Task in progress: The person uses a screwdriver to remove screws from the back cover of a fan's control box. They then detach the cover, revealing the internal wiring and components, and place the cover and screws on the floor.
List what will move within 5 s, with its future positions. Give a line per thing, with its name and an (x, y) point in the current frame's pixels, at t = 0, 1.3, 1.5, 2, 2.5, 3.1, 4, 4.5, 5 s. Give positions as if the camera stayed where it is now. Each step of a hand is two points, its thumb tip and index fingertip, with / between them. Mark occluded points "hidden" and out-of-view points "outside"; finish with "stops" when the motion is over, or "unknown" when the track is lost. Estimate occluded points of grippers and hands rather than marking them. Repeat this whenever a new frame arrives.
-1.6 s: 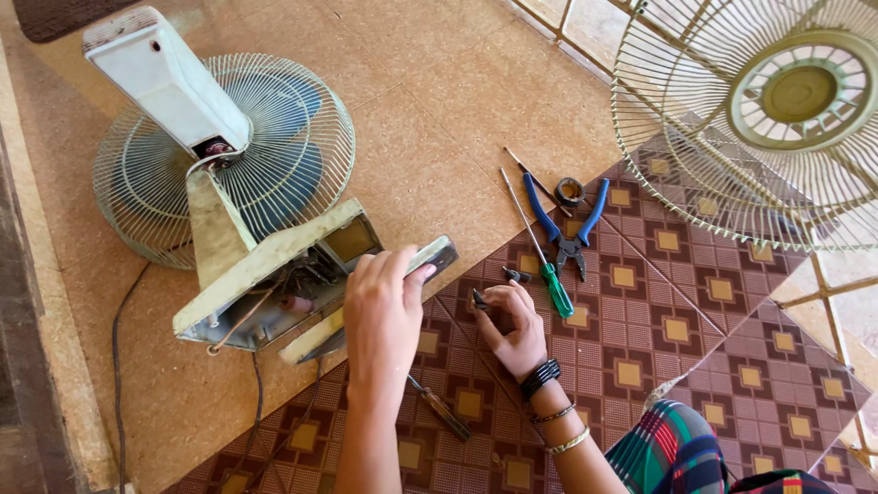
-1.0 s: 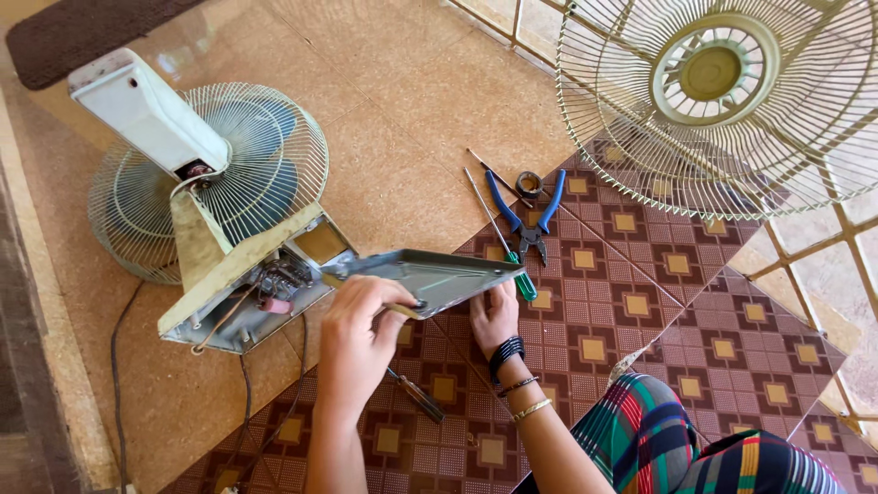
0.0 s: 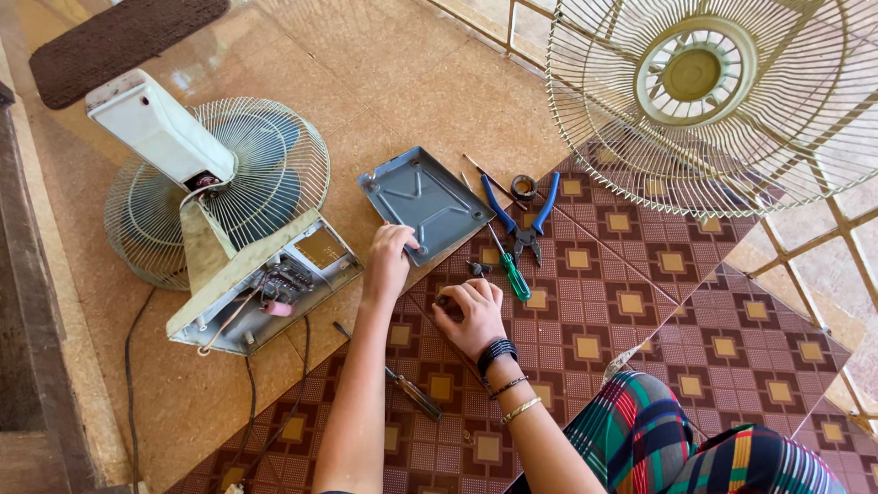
black rubber foot with screw: (443, 302) (432, 301) (426, 298) stops
left hand: (401, 246)/(411, 240) (432, 308)/(424, 297) (427, 307)/(420, 298) (422, 304)/(418, 298) (423, 301)/(419, 297) (426, 300)/(421, 283) (430, 302)/(424, 281) (431, 304)/(427, 287) (424, 300)/(422, 287)

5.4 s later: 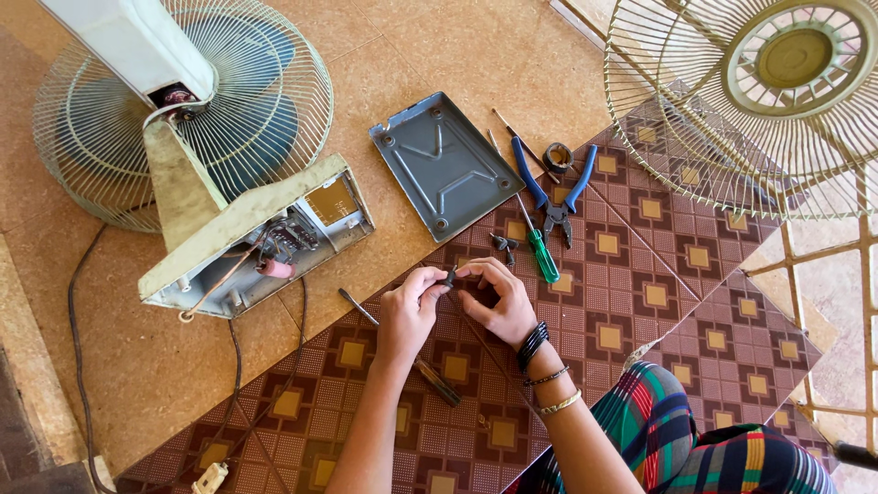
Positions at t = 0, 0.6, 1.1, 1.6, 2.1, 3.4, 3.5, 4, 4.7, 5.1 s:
black rubber foot with screw: (451, 277) (459, 279) (457, 280) (459, 281) (469, 276) stops
black rubber foot with screw: (510, 244) (510, 244) (510, 244) (510, 244) (510, 244) (510, 244) (510, 244) (515, 247) (525, 257) (523, 269)
left hand: (442, 284)/(442, 273) (452, 285)/(452, 268) (454, 289)/(450, 274) (447, 284)/(447, 276) (465, 281)/(458, 266) (465, 282)/(457, 263) (465, 282)/(458, 264) stops
right hand: (463, 299)/(461, 272) (461, 291)/(461, 265) (459, 293)/(461, 270) (460, 293)/(464, 270) (499, 258)/(500, 255) (538, 244)/(541, 243) (540, 244)/(542, 241) (516, 247)/(527, 235) (533, 252)/(537, 249) (512, 273)/(525, 259)

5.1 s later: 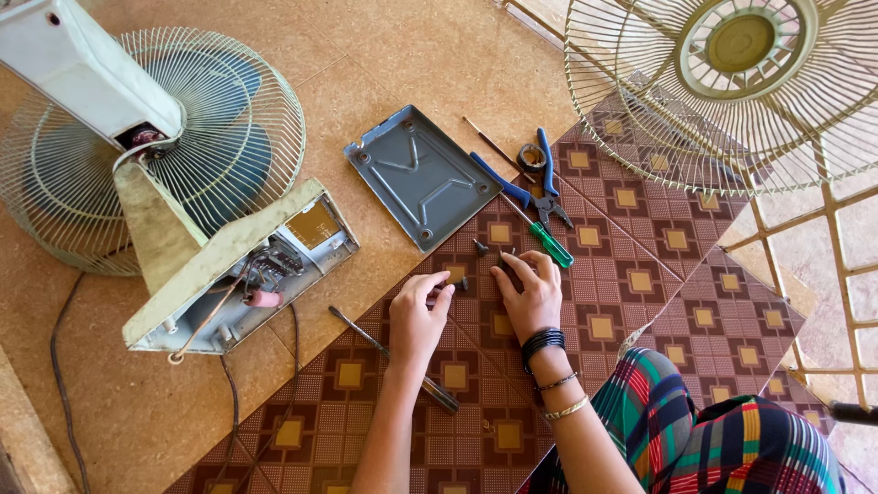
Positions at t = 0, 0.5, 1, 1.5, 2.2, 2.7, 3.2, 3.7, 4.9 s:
black rubber foot with screw: (505, 265) (473, 273) (435, 283) (429, 283) (425, 282) (421, 283) (420, 285) (414, 291) (372, 284)
left hand: (450, 285)/(445, 271) (449, 288)/(454, 265) (427, 282)/(428, 262) (427, 285)/(429, 264) (430, 298)/(428, 268) (427, 296)/(424, 271) (423, 299)/(421, 278) (416, 294)/(416, 285) (378, 290)/(369, 283)
right hand: (495, 270)/(506, 255) (457, 292)/(461, 278) (455, 282)/(450, 270) (443, 280)/(438, 269) (438, 292)/(430, 275) (421, 314)/(426, 270) (426, 308)/(429, 270) (419, 319)/(422, 276) (405, 335)/(408, 306)

